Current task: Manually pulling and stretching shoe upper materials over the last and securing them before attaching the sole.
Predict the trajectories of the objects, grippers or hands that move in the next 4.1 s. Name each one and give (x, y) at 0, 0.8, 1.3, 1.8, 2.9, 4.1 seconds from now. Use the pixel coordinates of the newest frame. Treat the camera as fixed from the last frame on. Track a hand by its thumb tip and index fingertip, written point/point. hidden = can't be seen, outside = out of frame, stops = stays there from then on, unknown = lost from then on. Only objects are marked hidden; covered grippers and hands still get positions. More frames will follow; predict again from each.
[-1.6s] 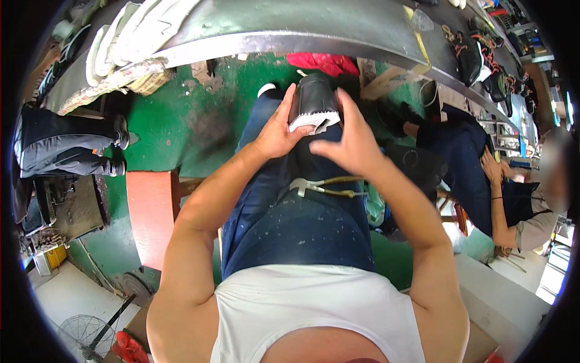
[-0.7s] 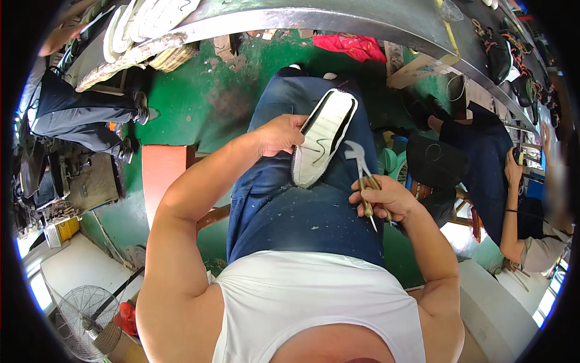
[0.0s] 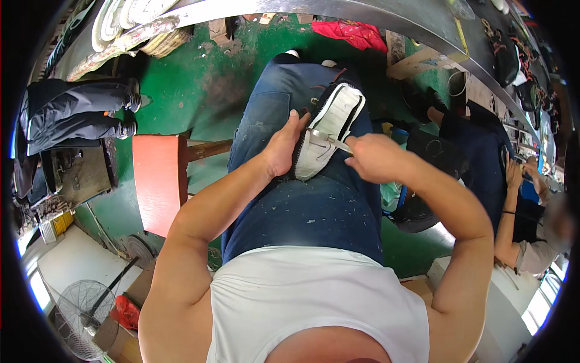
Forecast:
black lasted shoe with reddish laces: (328, 130) (333, 125) (326, 126) (331, 113) (337, 130) (328, 124)
yellow-handled lasting pliers: (337, 143) (357, 129) (350, 107) (372, 146) (361, 132) (377, 117)
left hand: (298, 111)/(316, 116) (323, 129)/(331, 105) (313, 136)/(307, 118) (301, 147)/(299, 97) (328, 119)/(323, 119) (339, 106)/(323, 101)
right hand: (352, 162)/(357, 152) (360, 149)/(366, 147) (354, 126)/(363, 131) (360, 169)/(361, 156) (366, 151)/(365, 157) (374, 131)/(368, 140)

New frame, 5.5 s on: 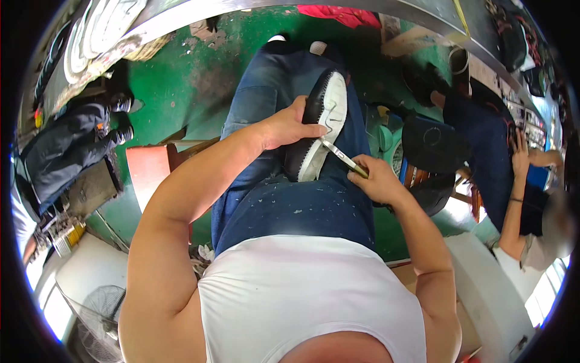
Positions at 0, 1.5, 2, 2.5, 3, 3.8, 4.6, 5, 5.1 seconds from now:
black lasted shoe with reddish laces: (319, 125) (320, 122) (314, 123) (306, 115) (303, 117) (286, 113) (297, 109) (298, 109) (295, 105)
yellow-handled lasting pliers: (343, 157) (332, 179) (326, 144) (384, 72) outside stops
left hand: (323, 124)/(312, 102) (316, 139)/(295, 96) (305, 161)/(282, 111) (297, 86)/(307, 87) (281, 108)/(284, 101) (311, 92)/(310, 101) (302, 95)/(299, 81) (287, 79)/(291, 87) (293, 83)/(296, 90)
right hand: (347, 171)/(349, 160) (348, 194)/(351, 187) (334, 156)/(342, 155) (383, 83)/(382, 98) (360, 51)/(370, 34) (283, 43)/(288, 39) (284, 166)/(290, 156) (318, 106)/(320, 118) (322, 86)/(317, 92)

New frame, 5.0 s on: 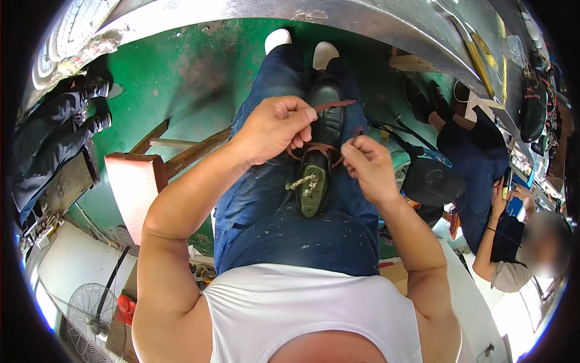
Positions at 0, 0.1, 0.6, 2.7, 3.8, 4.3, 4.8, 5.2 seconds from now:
black lasted shoe with reddish laces: (319, 148) (320, 149) (317, 145) (327, 152) (402, 157) hidden hidden hidden
left hand: (313, 112)/(315, 121) (320, 120)/(321, 127) (328, 156)/(324, 153) (321, 148)/(341, 136) (244, 133)/(260, 120) unknown
right hand: (341, 147)/(341, 159) (355, 135)/(349, 140) (338, 185)/(344, 174) (331, 150)/(324, 151) (461, 208)/(428, 143) outside outside unknown

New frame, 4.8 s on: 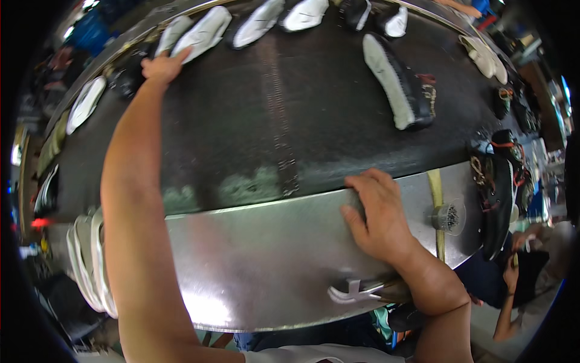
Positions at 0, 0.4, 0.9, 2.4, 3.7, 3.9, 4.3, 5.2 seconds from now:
black lasted shoe with reddish laces: (399, 82) (407, 80) (405, 103) hidden hidden hidden hidden hidden
yellow-handled lasting pliers: (372, 292) (372, 292) (372, 292) (313, 361) (328, 360) outside (326, 350) (327, 342)
black lasted shoe with white insole: (203, 34) (212, 57) (211, 290) outside (312, 359) (311, 356) (310, 355) (315, 344)
black lasted shoe with white insole: (172, 35) (181, 49) (154, 248) (179, 344) (179, 344) (179, 344) (179, 344) hidden
left hand: (197, 48)/(170, 49) (200, 74)/(171, 75) (189, 308)/(153, 277) (300, 362)/(310, 336) (307, 349)/(305, 325) (306, 345)/(306, 322) (303, 341)/(306, 325) (307, 330)/(307, 314)
right hand: (356, 207)/(360, 179) (413, 124)/(435, 94) (358, 209)/(373, 169) (326, 358)/(322, 350) outside/(335, 362) outside (333, 357)/(335, 350) (333, 347)/(340, 343)

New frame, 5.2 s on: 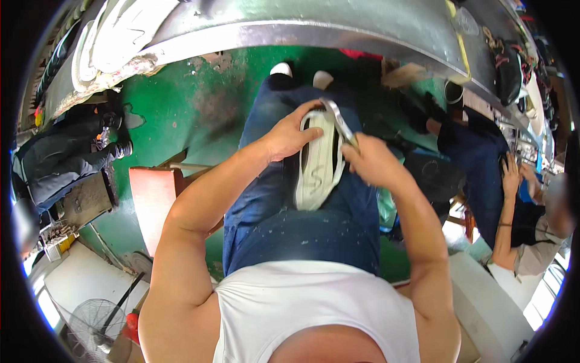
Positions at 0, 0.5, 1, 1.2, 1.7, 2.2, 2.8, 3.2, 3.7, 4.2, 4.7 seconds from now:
yellow-handled lasting pliers: (343, 127) (367, 179) (340, 186) (334, 183) (340, 155) (343, 147) (374, 165) (344, 179) (331, 180) (349, 159) (357, 166)
black lasted shoe with white insole: (317, 158) (310, 158) (328, 162) (322, 161) (322, 153) (328, 155) (314, 159) (323, 163) (319, 160) (324, 159) (326, 160)
left hand: (314, 127)/(316, 112) (296, 168)/(309, 141) (306, 196)/(301, 152) (298, 173)/(301, 151) (305, 161)/(302, 137) (317, 179)/(324, 144) (339, 120)/(332, 92) (302, 160)/(311, 147) (306, 155)/(304, 137) (317, 164)/(309, 132) (319, 163)/(330, 139)
right hand: (345, 150)/(352, 155) (363, 187)/(353, 184) (354, 198)/(354, 182) (354, 201)/(356, 188) (350, 174)/(352, 157) (350, 162)/(356, 156) (365, 186)/(363, 174) (357, 202)/(354, 174) (331, 199)/(335, 189) (349, 182)/(354, 175) (361, 178)/(352, 183)

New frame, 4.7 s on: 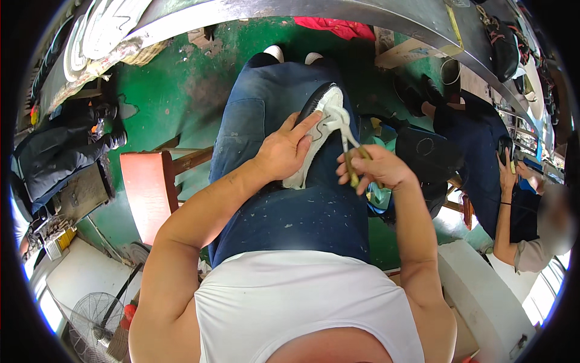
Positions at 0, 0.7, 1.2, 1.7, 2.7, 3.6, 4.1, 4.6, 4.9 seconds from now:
yellow-handled lasting pliers: (347, 142) (328, 130) (324, 154) (348, 139) (349, 140) (320, 121) (314, 112) (319, 115) (326, 114)
black lasted shoe with white insole: (314, 135) (315, 136) (311, 132) outside hidden hidden hidden hidden hidden
black lasted shoe with white insole: hidden hidden hidden outside (276, 119) (287, 132) (287, 126) (287, 130) (294, 132)
left hand: (307, 139)/(318, 113) (309, 151)/(291, 111) (293, 164)/(287, 127) outside (278, 99)/(276, 41) (284, 97)/(290, 73) (279, 93)/(294, 70) (285, 86)/(295, 71) (301, 80)/(306, 75)
right hand: (351, 154)/(343, 160) (331, 151)/(339, 153) (333, 170)/(334, 166) (355, 147)/(341, 156) (343, 170)/(340, 155) (322, 144)/(320, 150) (314, 129)/(316, 122) (318, 136)/(320, 134) (337, 144)/(341, 142)

